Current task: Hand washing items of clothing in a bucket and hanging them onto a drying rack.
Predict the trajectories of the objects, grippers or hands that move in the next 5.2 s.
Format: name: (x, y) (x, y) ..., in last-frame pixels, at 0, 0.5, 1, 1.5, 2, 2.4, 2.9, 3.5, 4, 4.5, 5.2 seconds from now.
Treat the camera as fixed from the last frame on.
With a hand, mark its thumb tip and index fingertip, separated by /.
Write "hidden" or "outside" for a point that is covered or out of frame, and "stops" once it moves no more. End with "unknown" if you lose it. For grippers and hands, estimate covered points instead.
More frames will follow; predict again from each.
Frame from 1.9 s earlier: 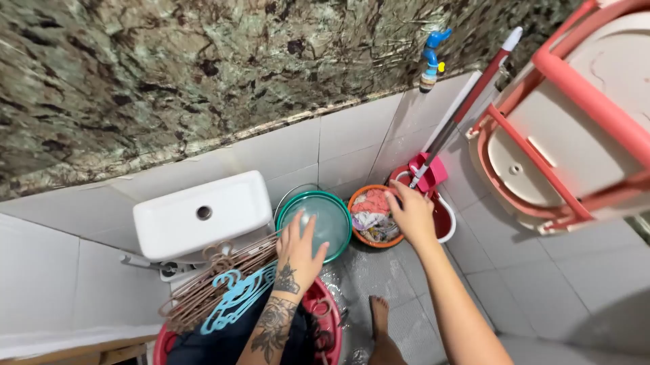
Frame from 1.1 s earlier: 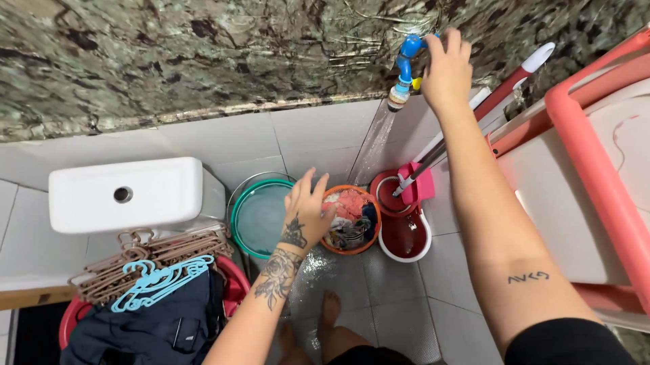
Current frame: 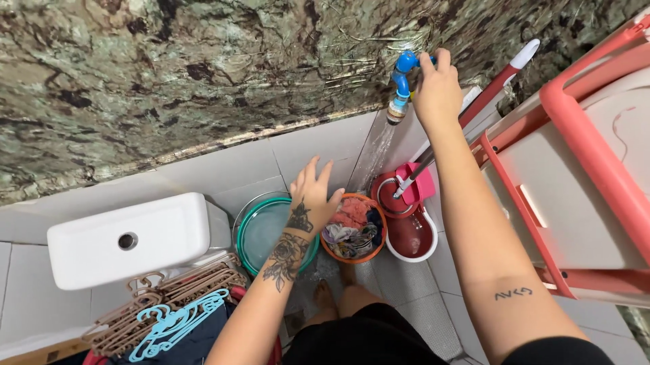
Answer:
bunch of brown and blue hangers: (168, 314) (168, 314) (168, 314) (168, 314) (168, 314) (168, 314) (168, 314) (168, 314) (157, 321) (170, 319) (79, 315)
left hand: (341, 191)/(330, 162) (338, 188)/(328, 157) (339, 186)/(329, 155) (341, 188)/(333, 157) (348, 185)/(338, 156) (352, 182)/(341, 153) (353, 189)/(344, 160) (259, 273)/(234, 262) (192, 345)/(178, 348) (191, 306)/(189, 325) (135, 309)/(111, 322)
right hand: (424, 79)/(422, 56) (421, 75)/(420, 58) (416, 77)/(418, 60) (415, 78)/(421, 60) (415, 83)/(421, 64) (417, 83)/(421, 63) (408, 98)/(416, 72) (283, 234)/(275, 226) (189, 314)/(171, 302) (187, 309)/(179, 299) (129, 314)/(112, 302)

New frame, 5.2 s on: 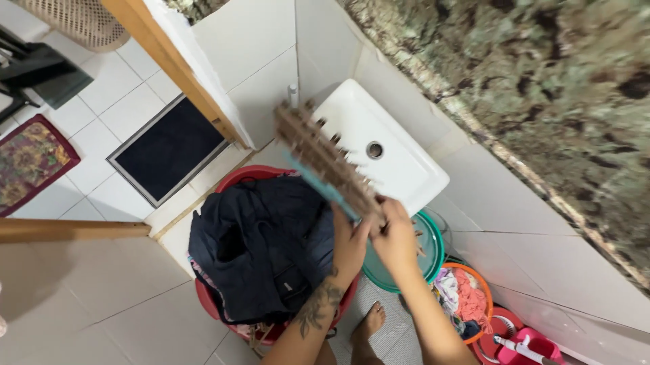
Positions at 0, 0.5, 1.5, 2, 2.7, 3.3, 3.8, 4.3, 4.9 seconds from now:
bunch of brown and blue hangers: (327, 165) (384, 130) (371, 130) (360, 130) stops
brown clip hanger: hidden hidden (414, 122) (420, 113) (559, 264) hidden hidden hidden hidden
left hand: (368, 219)/(336, 197) (397, 162)/(400, 153) (407, 152)/(382, 155) (397, 151)/(378, 171) (443, 212)/(446, 210) outside unknown
right hand: (373, 225)/(375, 203) (411, 179)/(427, 161) (428, 161)/(426, 148) (451, 158)/(451, 146) (601, 316)/(615, 304) unknown

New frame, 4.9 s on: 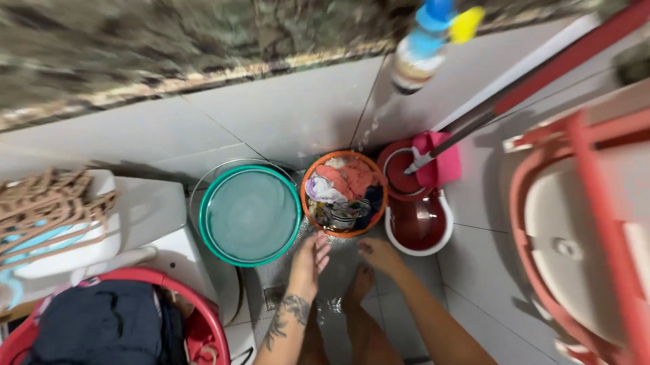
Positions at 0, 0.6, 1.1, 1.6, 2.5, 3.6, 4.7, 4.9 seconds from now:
dark brown underwear: hidden hidden hidden hidden (343, 197) (342, 212) (356, 218) (357, 218)
pile of wet mixed-colour clothes: (343, 194) (345, 190) (340, 193) (340, 199) (336, 190) (331, 187) stops
left hand: (313, 236)/(322, 232) (335, 182)/(333, 172) (340, 209)/(340, 200) (335, 224)/(335, 220) (334, 189)/(328, 185) (331, 218)/(331, 205) (327, 203)/(337, 192) (337, 198)/(344, 191)
right hand: (360, 252)/(359, 242) (327, 222)/(331, 221) (342, 233)/(338, 233) (352, 228)/(350, 222) (347, 189)/(348, 178) (342, 218)/(345, 213) (380, 198)/(366, 199) (382, 197)/(364, 197)

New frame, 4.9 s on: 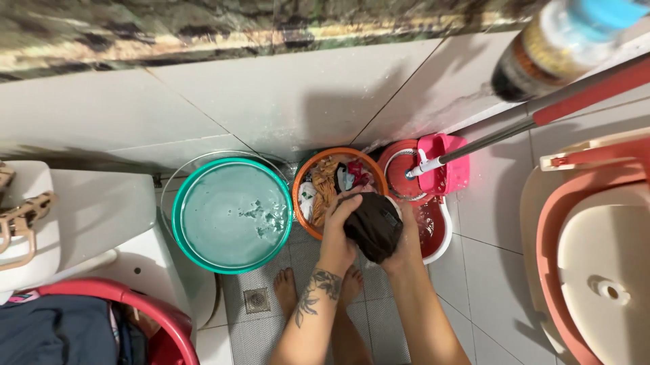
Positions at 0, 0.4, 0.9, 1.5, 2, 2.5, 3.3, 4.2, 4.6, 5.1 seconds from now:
dark brown underwear: (374, 225) (376, 216) (385, 204) (363, 233) (342, 221) (318, 266) (397, 290) hidden hidden hidden
small cream cloth with green print: (391, 206) (386, 198) (399, 208) (385, 209) (375, 210) (356, 209) hidden hidden hidden (333, 220)
left hand: (353, 200)/(361, 190) (366, 187)/(369, 188) (349, 161)/(359, 183) (391, 213)/(379, 227) (329, 223)/(336, 203) (302, 263)/(302, 245) (333, 264)/(337, 242) unknown
right hand: (402, 199)/(379, 198) (399, 182)/(386, 187) (407, 201)/(415, 162) (327, 269)/(330, 265) (394, 187)/(392, 163) (393, 174)/(379, 185) (468, 282)/(467, 255) unknown

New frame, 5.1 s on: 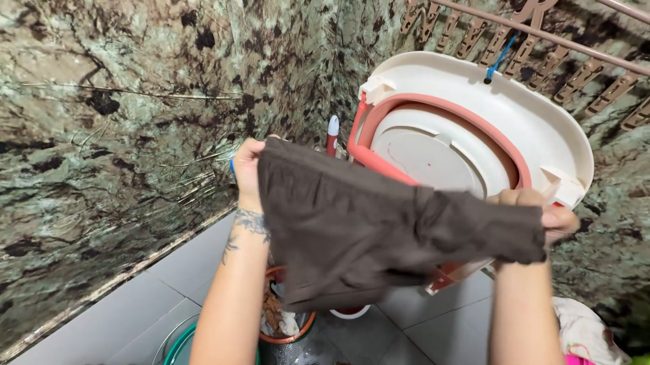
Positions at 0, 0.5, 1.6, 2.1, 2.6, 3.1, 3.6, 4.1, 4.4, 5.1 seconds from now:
brown clip hanger: (528, 43) (528, 43) (551, 8) (550, 10) (548, 10) hidden hidden hidden hidden hidden
dark brown underwear: (376, 228) (409, 203) (475, 192) (480, 143) (502, 151) (459, 139) stops
maroon bra: hidden hidden hidden hidden hidden hidden hidden (299, 296) (287, 285) (269, 266)
left hand: (261, 141)/(276, 140) (270, 95)/(273, 120) (481, 101)/(490, 103) (484, 90)/(482, 88) (493, 66)/(508, 68) (395, 146)/(407, 142) (271, 325)/(280, 322) (281, 332)/(287, 330) (282, 317)/(282, 316) (244, 280)/(260, 266)
right hand: (509, 215)/(466, 211) (535, 185)/(520, 173) (545, 24)/(564, 5) (523, 41)/(535, 51) (519, 41)/(554, 51) (430, 144)/(433, 145) (302, 305)/(303, 304) (305, 305)/(298, 298) (293, 281)/(291, 277) (291, 265)/(284, 258)

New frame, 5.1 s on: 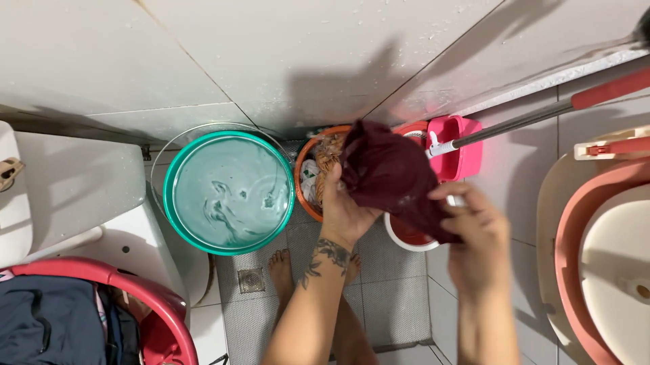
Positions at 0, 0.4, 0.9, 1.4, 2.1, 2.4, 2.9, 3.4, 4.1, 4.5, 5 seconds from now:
maroon bra: (394, 177) (393, 191) (397, 171) (481, 235) hidden hidden hidden hidden hidden hidden hidden
left hand: (335, 164)/(369, 151) (378, 181)/(371, 173) (384, 159)/(388, 176) (395, 194)/(406, 170) unknown
right hand: (449, 225)/(439, 195) (409, 177)/(413, 165) (399, 169)/(398, 172) (577, 246)/(612, 233) unknown

